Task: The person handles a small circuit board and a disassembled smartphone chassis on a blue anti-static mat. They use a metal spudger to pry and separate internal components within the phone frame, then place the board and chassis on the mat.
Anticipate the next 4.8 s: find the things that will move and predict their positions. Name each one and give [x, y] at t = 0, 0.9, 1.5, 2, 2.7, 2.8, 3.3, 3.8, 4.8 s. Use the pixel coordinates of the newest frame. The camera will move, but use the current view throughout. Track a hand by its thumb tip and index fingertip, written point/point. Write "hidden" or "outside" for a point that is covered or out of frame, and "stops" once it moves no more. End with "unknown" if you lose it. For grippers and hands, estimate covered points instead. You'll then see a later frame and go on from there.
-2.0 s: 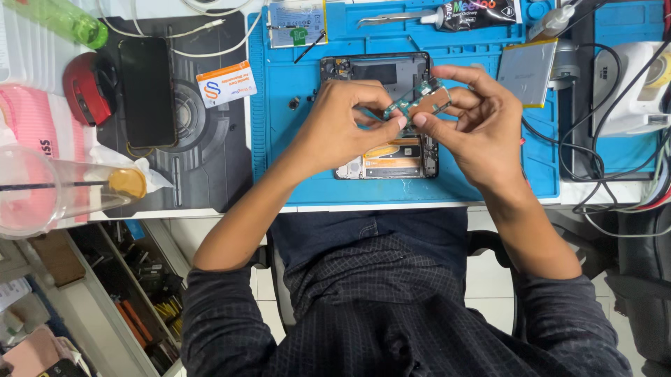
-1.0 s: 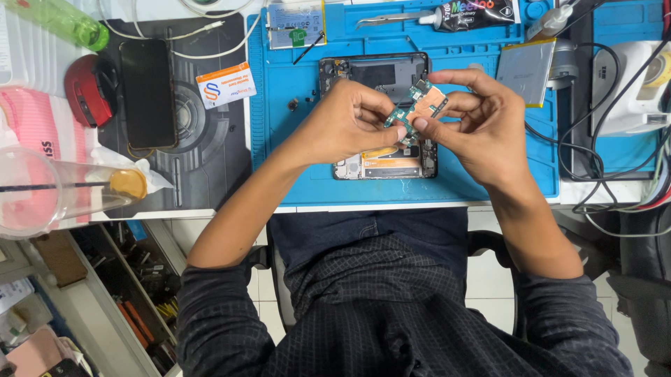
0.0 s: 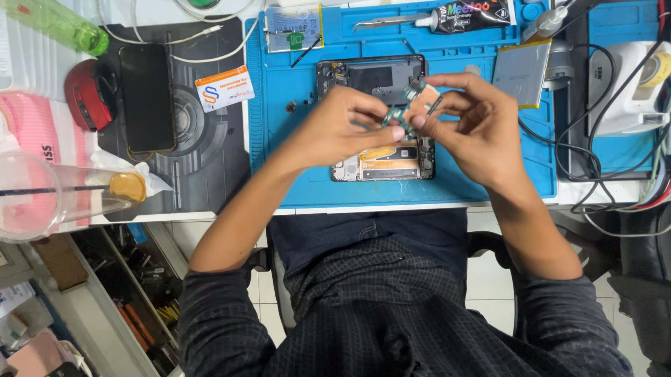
small green circuit board with copper shield: [413, 107] [415, 94] [406, 106] [409, 122] [411, 79] [412, 78] [414, 79] [419, 81] [434, 78]
left hand: [399, 136]/[398, 130] [307, 107]/[305, 98] [353, 107]/[350, 97] [401, 126]/[411, 117] [399, 121]/[403, 103] [398, 119]/[404, 103] [407, 118]/[410, 103] [417, 125]/[404, 81] [415, 117]/[416, 78]
right hand: [418, 119]/[425, 80] [428, 99]/[438, 60] [425, 110]/[420, 73] [419, 120]/[410, 81] [410, 99]/[427, 32] [411, 98]/[429, 34] [409, 97]/[430, 33] [418, 95]/[447, 36] [419, 92]/[467, 37]

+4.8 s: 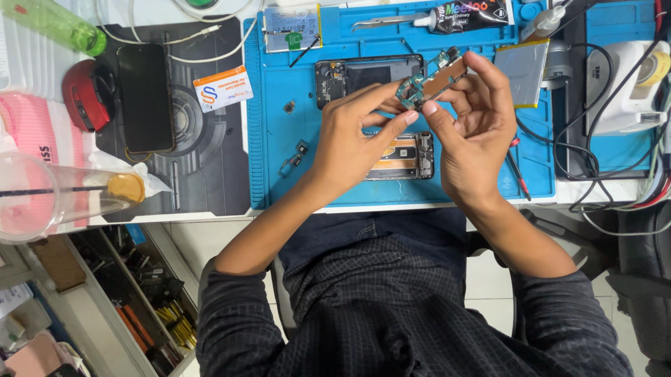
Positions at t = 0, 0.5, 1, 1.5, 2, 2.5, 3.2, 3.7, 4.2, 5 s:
left hand: [414, 117]/[415, 79] [414, 119]/[414, 97] [410, 118]/[414, 95] [411, 122]/[412, 101] [409, 121]/[412, 99] [407, 125]/[410, 103] [411, 124]/[414, 99] [411, 127]/[414, 105] stops
right hand: [418, 92]/[466, 37] [418, 95]/[459, 32] [414, 97]/[456, 31] [415, 96]/[452, 32] [414, 99]/[442, 25] [410, 101]/[435, 24] [414, 103]/[445, 35] [421, 103]/[455, 41] [414, 105]/[441, 40] [413, 101]/[440, 35]

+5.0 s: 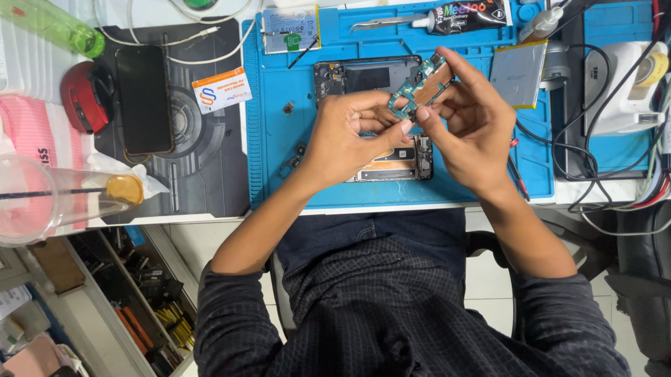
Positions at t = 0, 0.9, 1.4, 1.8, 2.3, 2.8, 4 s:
small green circuit board with copper shield: [421, 87] [422, 88] [426, 98] [421, 99] [400, 105] [276, 92] [273, 98]
left hand: [407, 128]/[408, 105] [409, 130]/[413, 108] [411, 136]/[414, 115] [405, 137]/[410, 114] [390, 137]/[392, 90] [277, 108]/[273, 74] [334, 192]/[332, 111]
right hand: [410, 102]/[437, 37] [413, 105]/[439, 34] [413, 107]/[434, 42] [404, 112]/[422, 38] [398, 117]/[407, 49] [425, 120]/[418, 81] [400, 120]/[388, 53]

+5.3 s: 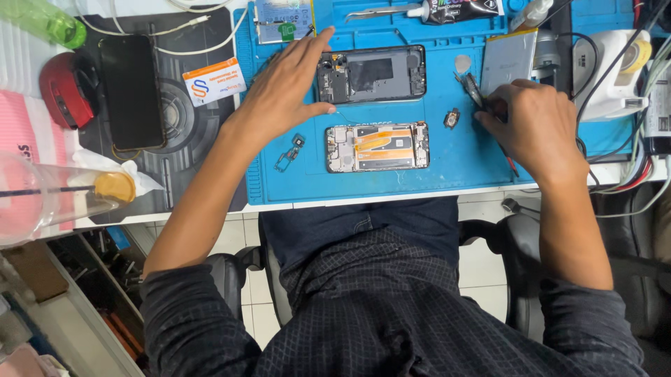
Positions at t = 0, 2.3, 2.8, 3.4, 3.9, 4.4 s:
phone chassis with orange flex cables: [377, 147] [384, 136] [406, 95] [422, 42] [399, 72] [347, 67]
black and red cleaning brush: [489, 120] hidden [543, 3] [551, 142] [533, 125] [487, 102]
left hand: [332, 113]/[327, 29] [355, 171]/[346, 89] [380, 90]/[400, 35] outside [343, 16]/[424, 9] [414, 113]/[372, 61]
right hand: [483, 117]/[496, 105] outside [542, 25]/[539, 1] [541, 154]/[575, 134] [446, 146]/[447, 122] [410, 111]/[430, 78]

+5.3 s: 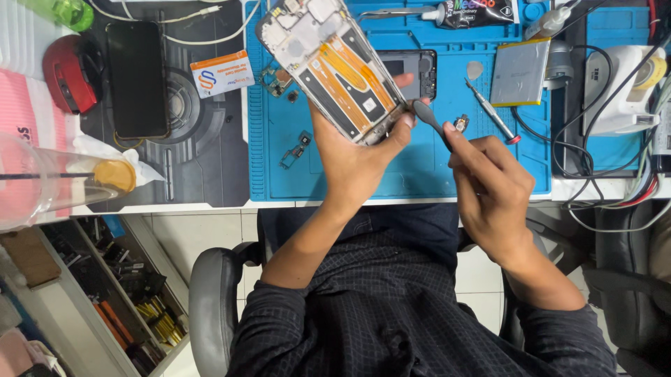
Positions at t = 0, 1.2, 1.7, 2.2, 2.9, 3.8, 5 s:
phone chassis with orange flex cables: [332, 68] [341, 66] [334, 73] [337, 76] [331, 73] [394, 84] [434, 107]
black and red cleaning brush: [449, 139] [454, 135] [463, 152] [452, 152] [456, 156] [474, 164] [470, 177]
left hand: [408, 118]/[356, 65] [415, 119]/[366, 69] [410, 124]/[355, 60] [415, 131]/[368, 83] [413, 128]/[358, 76] [419, 149]/[389, 86] [430, 178]/[410, 96]
right hand: [457, 159]/[446, 126] [464, 153]/[459, 122] [474, 166]/[470, 135] [459, 165]/[454, 136] [466, 171]/[459, 141] [490, 177]/[478, 152] [486, 199]/[468, 172]

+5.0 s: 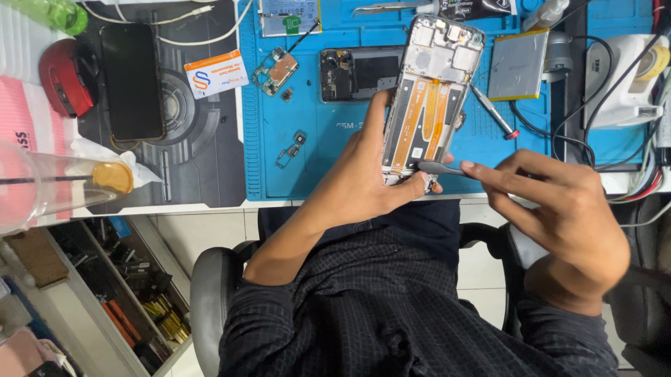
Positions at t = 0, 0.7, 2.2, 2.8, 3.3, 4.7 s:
phone chassis with orange flex cables: [430, 103] [428, 100] [443, 113] [435, 132] [436, 135] [444, 141]
black and red cleaning brush: [468, 173] [484, 168] [523, 141] [493, 151] [494, 153] [478, 155]
left hand: [426, 176]/[405, 92] [427, 175]/[398, 80] [443, 182]/[432, 94] [426, 129]/[434, 110] [434, 136]/[440, 120] [438, 145]/[440, 126]
right hand: [485, 195]/[466, 168] [498, 188]/[480, 157] [513, 159]/[522, 120] [468, 151]/[485, 127] [491, 161]/[494, 133] [492, 166]/[480, 140]

